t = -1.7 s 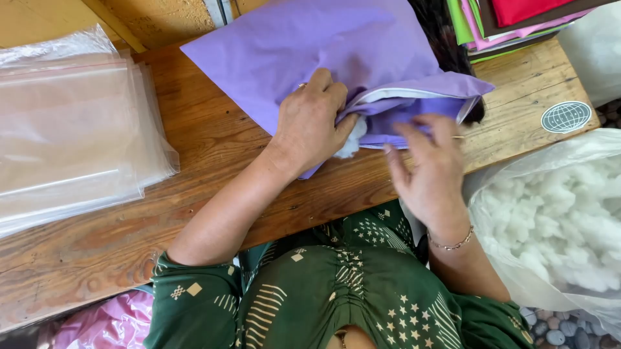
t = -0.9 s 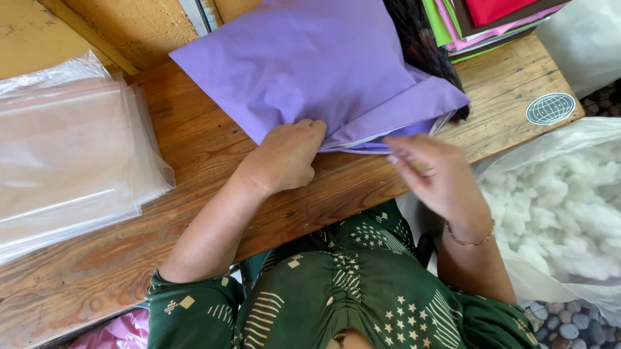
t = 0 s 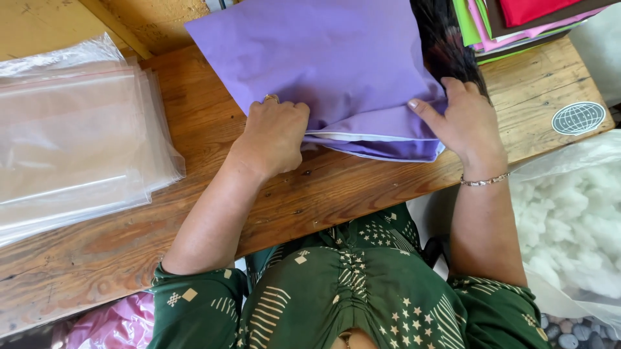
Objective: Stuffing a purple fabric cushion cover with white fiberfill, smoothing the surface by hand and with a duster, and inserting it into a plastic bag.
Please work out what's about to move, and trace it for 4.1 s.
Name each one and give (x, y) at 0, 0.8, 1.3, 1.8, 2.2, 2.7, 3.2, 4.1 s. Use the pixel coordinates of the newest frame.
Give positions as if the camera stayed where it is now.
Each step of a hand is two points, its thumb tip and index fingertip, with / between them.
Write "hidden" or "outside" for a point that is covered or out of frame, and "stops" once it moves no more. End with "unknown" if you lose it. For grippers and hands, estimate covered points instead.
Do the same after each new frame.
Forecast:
purple fabric cushion cover: (322, 63) (331, 45) (315, 51) (351, 88) (364, 85) (307, 78) (293, 75) (286, 64)
left hand: (282, 145)/(296, 134) (303, 143)/(287, 112) (231, 64)/(226, 47) (347, 163)/(348, 123) (288, 65)/(272, 59) (311, 78)/(291, 65) (300, 158)/(305, 156) (341, 83)/(327, 61)
right hand: (412, 99)/(445, 77) (430, 4)/(445, 20) (378, 122)/(404, 47) (481, 57)/(512, 30) (409, 114)/(411, 97) (401, 73)/(419, 82) (392, 78)/(394, 70) (351, 138)/(354, 138)

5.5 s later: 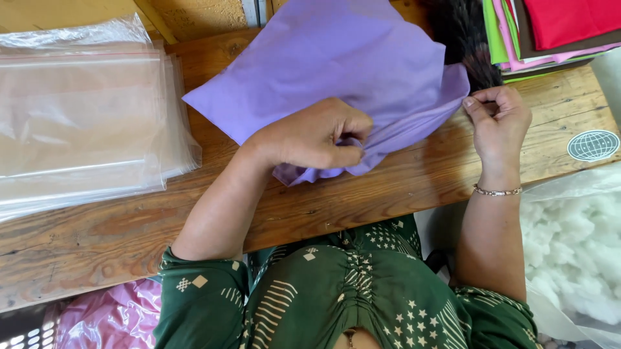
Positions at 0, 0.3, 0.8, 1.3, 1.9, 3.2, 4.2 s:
purple fabric cushion cover: (330, 82) (329, 82) (340, 102) (353, 93) (366, 119) (374, 121) (341, 134)
left hand: (355, 152)/(337, 148) (347, 152)/(337, 141) (301, 77)/(270, 18) (352, 136)/(317, 123) (342, 117)/(337, 83) (359, 167)/(360, 137) (342, 111)/(338, 93)
right hand: (467, 99)/(473, 98) (503, 86)/(509, 93) (349, 161)/(354, 125) (467, 26)/(446, 8) (365, 162)/(370, 123) (364, 122)/(364, 99) (407, 96)/(412, 75)

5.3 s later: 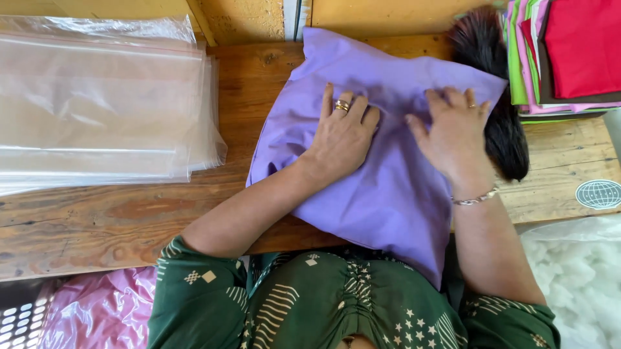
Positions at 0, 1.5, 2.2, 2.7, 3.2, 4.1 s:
purple fabric cushion cover: (374, 145) (385, 128) (385, 145) (370, 147) (381, 137) (360, 151)
left hand: (372, 129)/(373, 114) (368, 135)/(366, 86) (365, 114)/(346, 73) (364, 121)/(368, 91) (340, 103)/(308, 60) (352, 114)/(338, 74)
right hand: (410, 120)/(428, 94) (388, 147)/(395, 114) (399, 139)/(434, 105) (377, 128)/(381, 133) (458, 99)/(476, 86) (370, 103)/(396, 69)

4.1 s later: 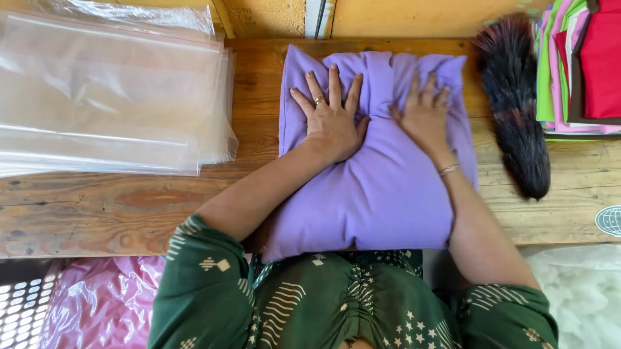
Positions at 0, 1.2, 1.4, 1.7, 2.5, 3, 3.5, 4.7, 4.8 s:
purple fabric cushion cover: (374, 155) (375, 136) (379, 136) (370, 133) (359, 133) (363, 140) (374, 140) (421, 137) (396, 151)
left hand: (369, 117)/(358, 75) (335, 95)/(336, 96) (341, 100)/(330, 71) (378, 137)/(363, 93) (378, 109)/(366, 71) (380, 125)/(377, 81) (379, 111)/(362, 61) (354, 129)/(349, 134) (344, 134)/(345, 126)
right hand: (388, 106)/(418, 73) (419, 96)/(432, 78) (471, 85)/(480, 76) (397, 126)/(394, 116) (403, 134)/(397, 112) (416, 107)/(404, 92) (458, 90)/(479, 75) (533, 95)/(543, 65) (488, 112)/(509, 81)

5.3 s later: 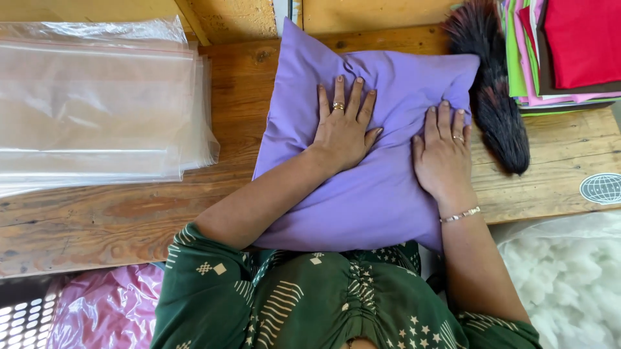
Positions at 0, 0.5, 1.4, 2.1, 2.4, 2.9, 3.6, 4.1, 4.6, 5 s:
purple fabric cushion cover: (364, 147) (355, 143) (350, 140) (345, 142) (342, 140) (353, 139) (349, 138) (352, 141) stops
left hand: (380, 130)/(372, 91) (367, 121)/(358, 85) (412, 103)/(409, 63) (402, 108)/(396, 69) (402, 101)/(394, 62) (397, 102)/(395, 84) (391, 86)/(380, 40) (389, 83)/(388, 68) (385, 97)/(387, 91) (402, 92)/(389, 55)
right hand: (414, 140)/(431, 110) (391, 133)/(415, 99) (380, 188)/(400, 151) (430, 136)/(471, 107) (416, 123)/(421, 105) (426, 137)/(436, 137) (411, 108)/(415, 96) (425, 80)/(435, 91) (417, 95)/(431, 87) (407, 106)/(414, 91)

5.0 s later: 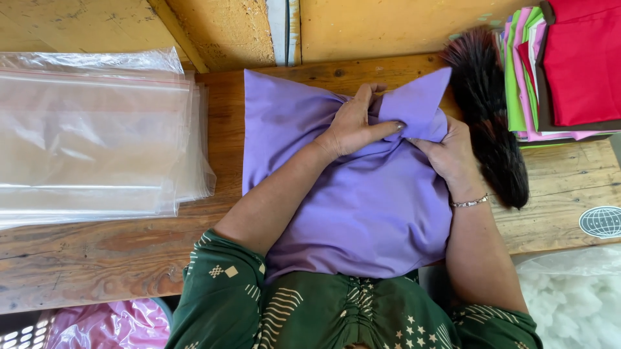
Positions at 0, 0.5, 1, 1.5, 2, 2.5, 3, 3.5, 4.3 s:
purple fabric cushion cover: (347, 176) (351, 178) (349, 177) (349, 178) (348, 176) (348, 176) (349, 167) (347, 175) (357, 167)
left hand: (399, 129)/(385, 90) (401, 145)/(405, 115) (390, 123)/(381, 125) (414, 146)/(410, 103) (399, 104)/(386, 115) (398, 117)/(386, 96) (406, 110)/(375, 60) (357, 110)/(353, 103) (366, 153)/(359, 114)
right hand: (404, 140)/(411, 125) (402, 137)/(414, 118) (405, 137)/(426, 101) (404, 131)/(419, 117) (412, 128)/(420, 126) (421, 127)/(427, 117) (437, 110)/(440, 98) (402, 225)/(404, 219) (383, 177)/(392, 144)

